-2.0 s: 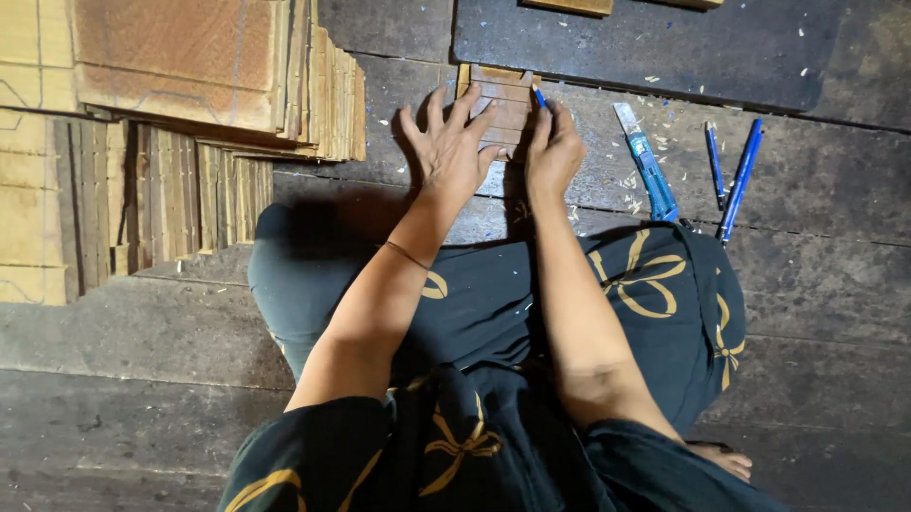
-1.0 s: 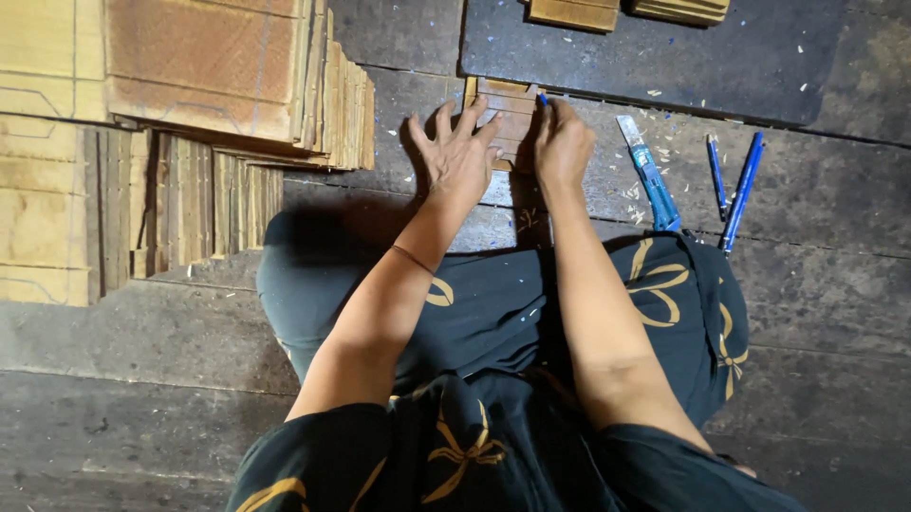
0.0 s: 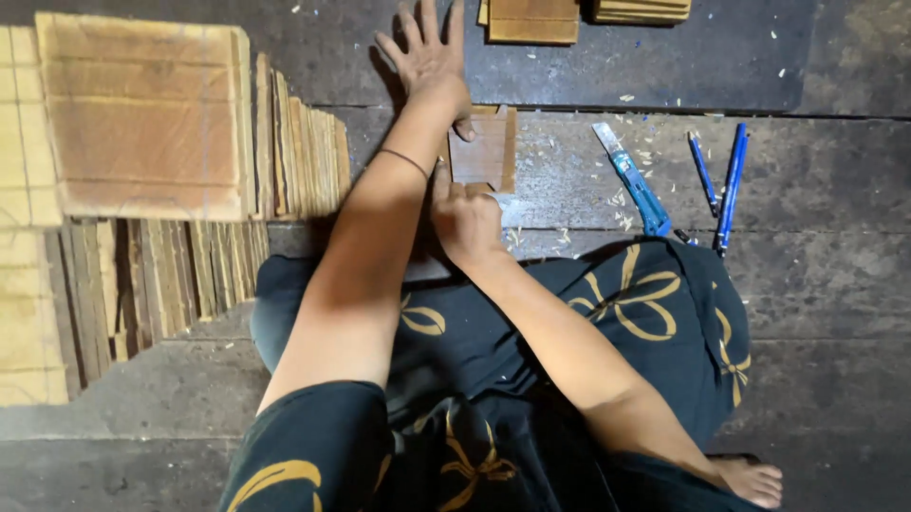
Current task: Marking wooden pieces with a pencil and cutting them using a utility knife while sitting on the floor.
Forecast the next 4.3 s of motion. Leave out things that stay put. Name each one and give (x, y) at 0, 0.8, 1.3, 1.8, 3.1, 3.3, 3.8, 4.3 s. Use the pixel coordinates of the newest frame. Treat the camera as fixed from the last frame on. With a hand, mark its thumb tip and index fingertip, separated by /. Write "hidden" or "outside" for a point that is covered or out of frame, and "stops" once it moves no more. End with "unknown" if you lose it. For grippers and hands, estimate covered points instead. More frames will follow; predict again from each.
left hand: (467, 135)/outside (469, 131)/outside (456, 121)/outside (460, 126)/(458, 2) (452, 174)/(465, 162) (453, 172)/(468, 149) (456, 177)/(463, 172) (470, 211)/(469, 170)
right hand: (451, 200)/(444, 162) (444, 162)/(435, 184) (437, 166)/(436, 176) (459, 230)/(451, 238) (477, 106)/(468, 121) (478, 115)/(478, 116) (484, 123)/(500, 128) (606, 273)/(608, 258)

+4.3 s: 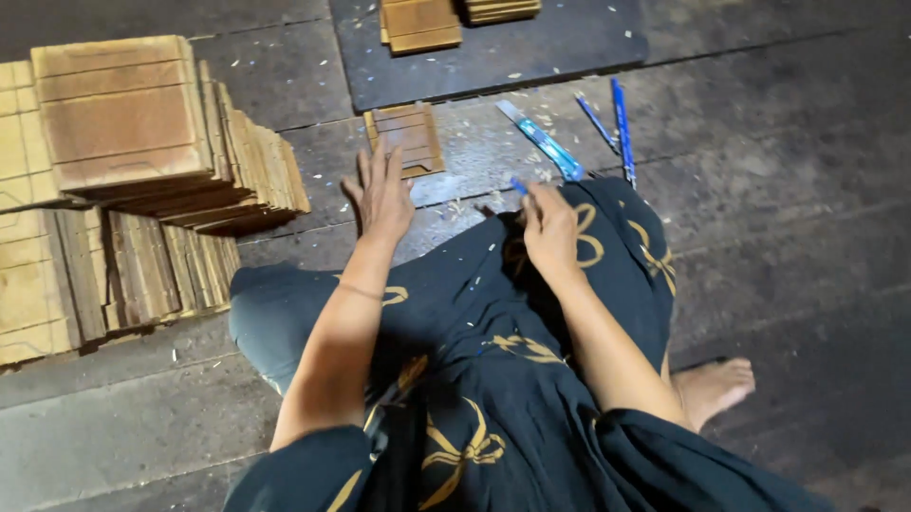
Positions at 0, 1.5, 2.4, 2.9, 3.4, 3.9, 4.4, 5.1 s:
short blue pencil: (518, 186) (497, 243) (480, 212) (430, 198) (409, 178) (410, 179) (408, 175) (432, 158)
left hand: (407, 184)/(398, 149) (475, 298)/(473, 289) (405, 203)/(394, 183) (406, 158)/(347, 107) (408, 157)/(339, 107) stops
right hand: (526, 197)/(524, 186) (502, 253)/(496, 240) (488, 219)/(483, 206) (439, 206)/(435, 192) (416, 186)/(409, 173) (418, 186)/(412, 175) (414, 183)/(416, 183) (446, 180)/(432, 152)

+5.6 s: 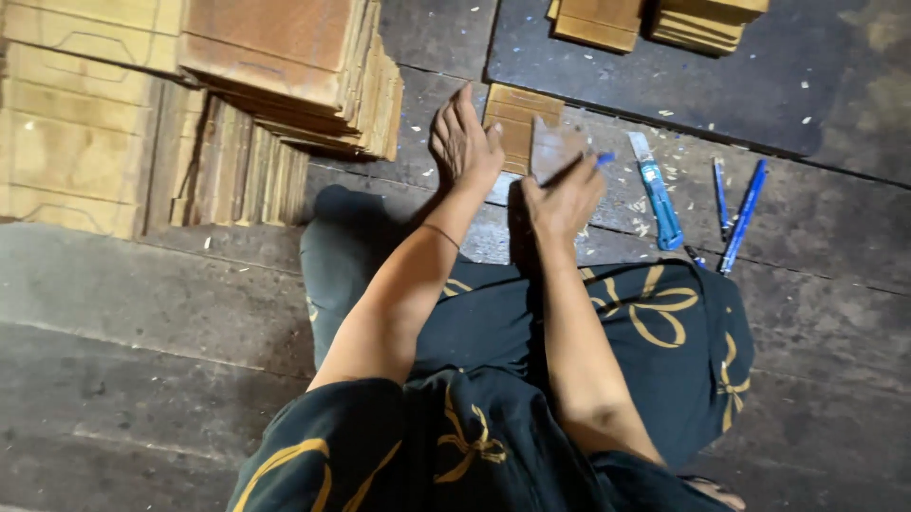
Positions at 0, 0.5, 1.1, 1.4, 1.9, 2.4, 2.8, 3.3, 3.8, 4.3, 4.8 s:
short blue pencil: (602, 159) (629, 204) (631, 207) (632, 206) (630, 205) (629, 206) (630, 199) (627, 189) (627, 187) (627, 195) (618, 207)
dark brown notched template: (557, 149) (584, 188) (590, 190) (590, 187) (588, 187) (586, 187) (587, 182) (587, 171) (591, 173) (586, 181) (575, 189)
grooved square wooden piece: (518, 129) (519, 141) (434, 94) outside outside outside (266, 8) stops
grooved square wooden piece: (598, 18) (598, 18) (598, 18) (598, 18) (598, 18) (598, 18) (598, 18) (598, 18) outside (537, 107) (505, 169)
left hand: (497, 129)/(467, 86) (544, 185)/(512, 114) (467, 216)/(356, 64) (349, 63)/outside (347, 69)/outside unknown
right hand: (532, 178)/(594, 154) (557, 205)/(621, 195) (564, 205)/(628, 198) (566, 205)/(628, 197) (564, 204)/(626, 195) (564, 204)/(626, 196) (564, 200)/(624, 191) (561, 195)/(621, 183) (578, 194)/(620, 181) (559, 200)/(619, 188) (552, 206)/(609, 200)

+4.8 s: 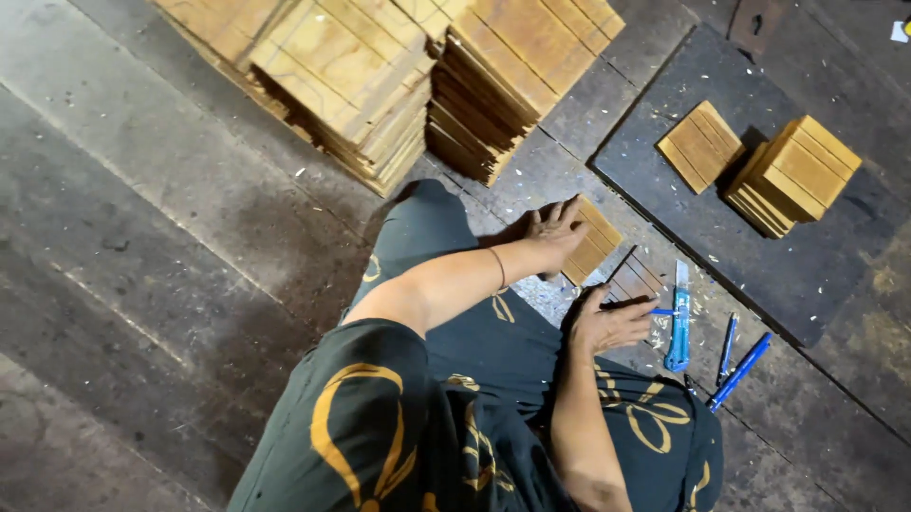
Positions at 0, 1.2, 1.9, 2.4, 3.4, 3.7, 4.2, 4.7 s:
short blue pencil: (660, 311) (639, 274) (625, 259) (634, 246) (640, 220) (642, 220) (645, 219) (581, 283)
dark brown notched template: (631, 282) (606, 243) (599, 228) (610, 217) stops
grooved square wooden piece: (579, 239) (598, 212) (602, 217) stops
left hand: (554, 285)/(585, 227) (580, 244)/(593, 207) (565, 256)/(586, 202) (575, 240)/(596, 194) (591, 241)/(610, 213) stops
right hand: (604, 287)/(656, 303) (573, 253)/(628, 261) (581, 263)/(617, 252) (595, 248)/(625, 238) (639, 232)/(634, 233) (601, 291)/(596, 285) (646, 231)/(642, 225) (584, 302)/(584, 294)

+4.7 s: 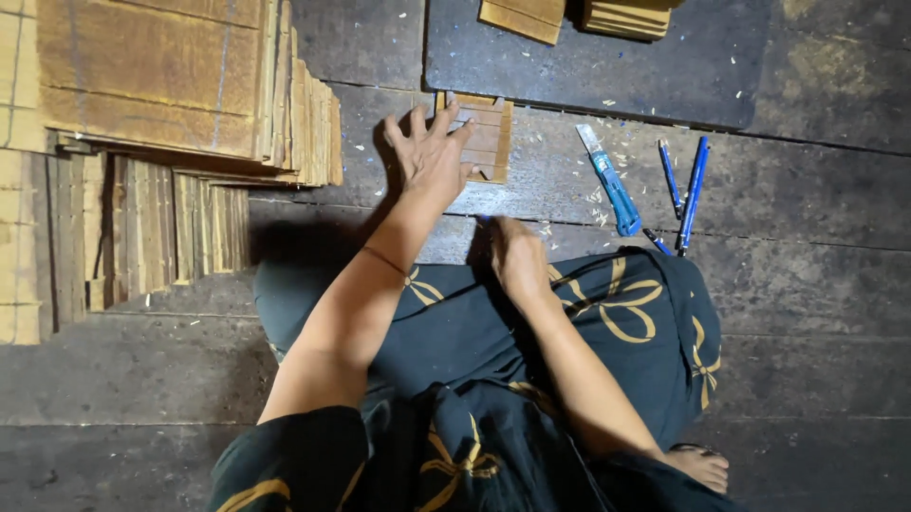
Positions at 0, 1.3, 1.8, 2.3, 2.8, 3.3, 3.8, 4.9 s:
short blue pencil: (485, 219) hidden hidden hidden (491, 109) (466, 97) hidden (475, 187)
left hand: (469, 167)/(469, 129) (485, 127)/outside (473, 127)/outside (468, 124)/outside (466, 122)/(408, 34) (462, 127)/(409, 37) (466, 124)/(419, 30) (458, 147)/(459, 138)
right hand: (499, 237)/(495, 227) (437, 165)/(436, 160) (435, 166)/(439, 143) (447, 209)/(448, 210) (504, 114)/(499, 111) (477, 105)/(475, 104) (503, 106)/(496, 104) (485, 206)/(485, 187)

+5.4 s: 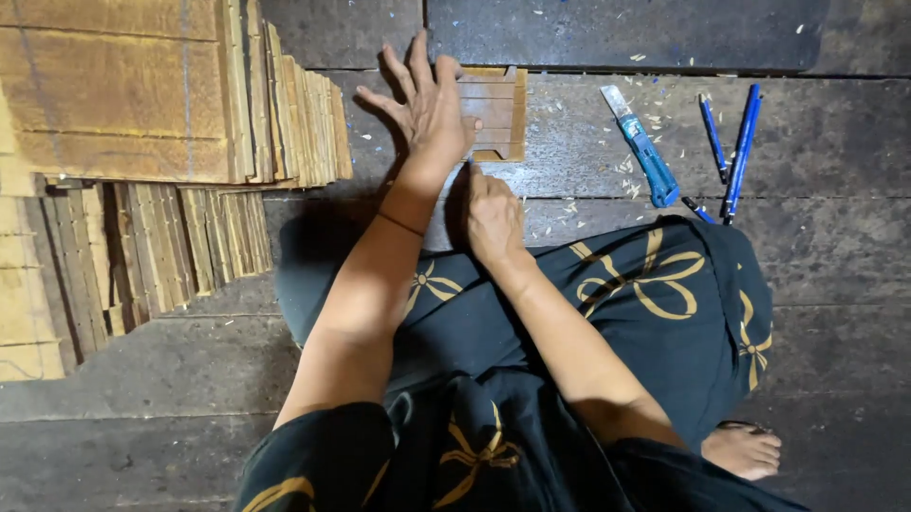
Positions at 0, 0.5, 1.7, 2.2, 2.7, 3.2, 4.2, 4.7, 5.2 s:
short blue pencil: (471, 165) (477, 162) (496, 159) (513, 111) (601, 164) (599, 169) hidden hidden hidden
dark brown notched template: (487, 114) (487, 114) (487, 114) (484, 106) (557, 169) (555, 166) (579, 162) (600, 212) (592, 206)
grooved square wooden piece: (485, 114) (485, 114) (485, 114) (485, 114) (479, 111) (477, 120) (243, 383) (317, 289) (304, 235)
left hand: (452, 128)/(453, 81) (459, 127)/(448, 80) (459, 122)/(451, 79) (471, 122)/(431, 79) (518, 141)/(458, 94) (509, 183)/(470, 115) (324, 411)/(205, 425) (359, 309)/(280, 300) (319, 257)/(314, 240)
right hand: (481, 204)/(476, 174) (489, 186)/(486, 160) (506, 170)/(505, 166) (492, 143)/(514, 105) (522, 191)/(594, 160) (523, 193)/(593, 169) (549, 192)/(601, 179) (569, 238)/(634, 240) (564, 230)/(619, 231)

